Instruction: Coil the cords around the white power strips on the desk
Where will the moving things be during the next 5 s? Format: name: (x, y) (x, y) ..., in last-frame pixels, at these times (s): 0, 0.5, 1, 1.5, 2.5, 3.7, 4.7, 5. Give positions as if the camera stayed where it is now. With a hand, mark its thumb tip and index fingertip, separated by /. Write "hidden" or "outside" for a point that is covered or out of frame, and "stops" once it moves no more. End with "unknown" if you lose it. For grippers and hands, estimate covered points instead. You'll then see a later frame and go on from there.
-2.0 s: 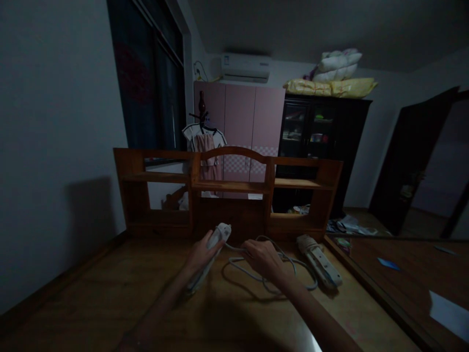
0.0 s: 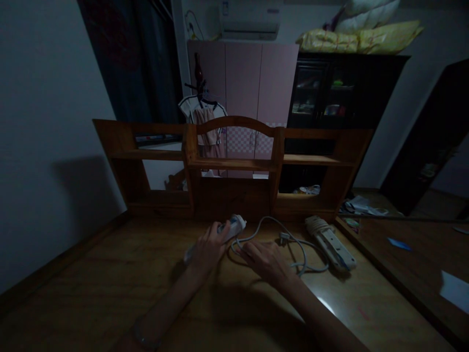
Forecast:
white power strip with cord: (217, 239) (248, 267) (219, 244) (218, 244) (221, 244) (242, 264) (243, 267) (242, 262)
left hand: (225, 239)/(231, 222) (256, 279)/(259, 258) (225, 226)/(227, 225) (230, 233)/(228, 225) (226, 245)/(236, 228) (250, 271)/(262, 267) (249, 273)/(262, 262) (242, 265)/(253, 253)
right hand: (244, 251)/(249, 255) (255, 234)/(266, 248) (249, 239)/(251, 245) (256, 239)/(260, 242) (243, 255)/(246, 256) (256, 237)/(272, 251) (252, 238)/(267, 251) (258, 231)/(266, 247)

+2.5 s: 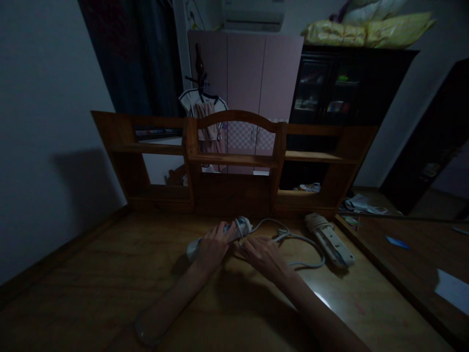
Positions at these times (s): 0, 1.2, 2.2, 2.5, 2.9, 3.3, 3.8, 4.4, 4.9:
white power strip with cord: (221, 239) (241, 258) (242, 261) (241, 256) (211, 225) (217, 250) (221, 269) (231, 282) (224, 265)
left hand: (225, 239)/(236, 223) (249, 265)/(261, 262) (248, 267)/(262, 256) (241, 259)/(252, 248) (219, 217)/(211, 206) (229, 227)/(231, 233) (246, 259)/(250, 245) (236, 307)/(250, 276) (235, 270)/(244, 236)
right hand: (242, 249)/(245, 251) (255, 232)/(271, 246) (251, 233)/(267, 246) (258, 226)/(265, 242) (248, 241)/(249, 242) (248, 244)/(245, 239) (248, 242)/(244, 238) (246, 252)/(247, 254) (250, 243)/(249, 248)

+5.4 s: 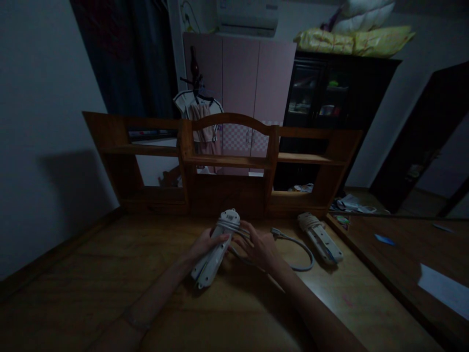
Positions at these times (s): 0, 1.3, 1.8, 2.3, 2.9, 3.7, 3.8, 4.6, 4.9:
white power strip with cord: (216, 249) (225, 252) (225, 254) (224, 253) (220, 244) (224, 245) (224, 245) (220, 244) (219, 244)
left hand: (228, 234)/(229, 236) (227, 230)/(235, 231) (228, 230)/(237, 237) (240, 245)/(235, 234) (233, 233)/(224, 221) (240, 238)/(224, 214) (239, 238)/(224, 215) (234, 231)/(227, 223) (232, 233)/(228, 231)
right hand: (239, 240)/(242, 225) (248, 236)/(244, 222) (249, 236)/(245, 224) (248, 236)/(244, 225) (248, 232)/(243, 225) (249, 234)/(243, 221) (248, 233)/(243, 222) (248, 232)/(247, 231) (242, 237)/(249, 238)

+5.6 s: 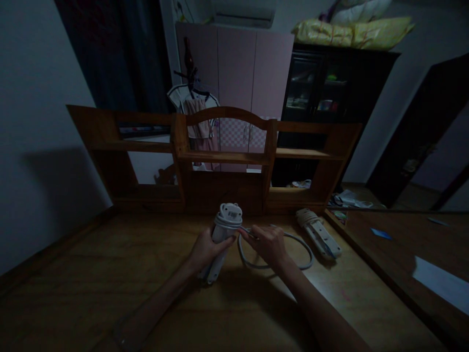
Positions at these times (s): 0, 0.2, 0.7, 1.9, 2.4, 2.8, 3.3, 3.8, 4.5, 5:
white power strip with cord: (221, 242) (209, 231) (196, 226) (230, 253) (232, 256) (184, 215) (59, 207) (98, 231) (167, 297) (203, 242)
left hand: (234, 236)/(228, 226) (221, 223)/(213, 215) (207, 222)/(199, 205) (232, 258)/(245, 251) (228, 259)/(241, 250) (204, 213)/(192, 203) unknown
right hand: (244, 232)/(255, 239) (244, 231)/(246, 235) (237, 241)/(238, 241) (250, 242)/(255, 235) (249, 239)/(249, 242) (235, 240)/(234, 250) (269, 197)/(274, 201) (278, 138)/(278, 149) (269, 180)/(272, 187) unknown

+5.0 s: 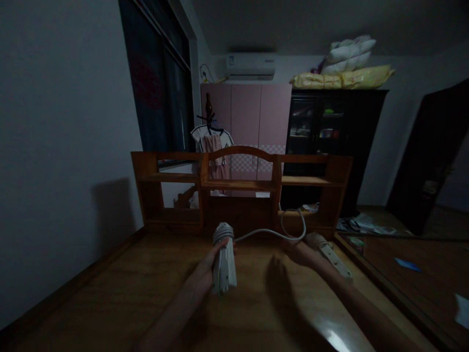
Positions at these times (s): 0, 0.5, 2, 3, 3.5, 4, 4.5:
white power strip with cord: (224, 259) (233, 257) (240, 257) (250, 262) (261, 281) (255, 267) (222, 238)

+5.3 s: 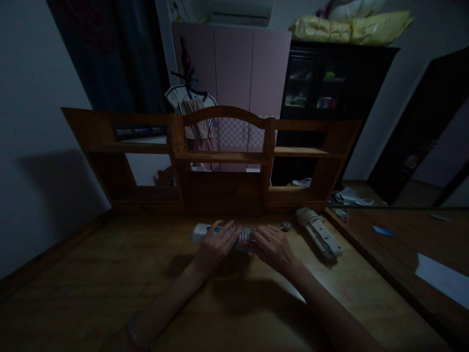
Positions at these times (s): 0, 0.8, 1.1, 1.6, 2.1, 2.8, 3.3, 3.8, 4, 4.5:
white power strip with cord: (226, 237) (237, 248) (222, 231) (217, 231) (226, 237) (228, 235) (230, 233) (234, 230) stops
left hand: (234, 240)/(243, 228) (232, 252)/(241, 236) (225, 236)/(223, 216) (221, 235)/(222, 218) (230, 242)/(228, 229) (234, 242)/(228, 226) (236, 244)/(231, 220) (234, 245)/(234, 215) (232, 243)/(232, 214) (233, 241)/(233, 214)
right hand: (248, 243)/(254, 243) (254, 234)/(254, 238) (251, 239)/(247, 237) (239, 251)/(245, 250) (238, 251)/(242, 255) (240, 246)/(245, 250) (244, 243)/(250, 248) (250, 236)/(257, 243) stops

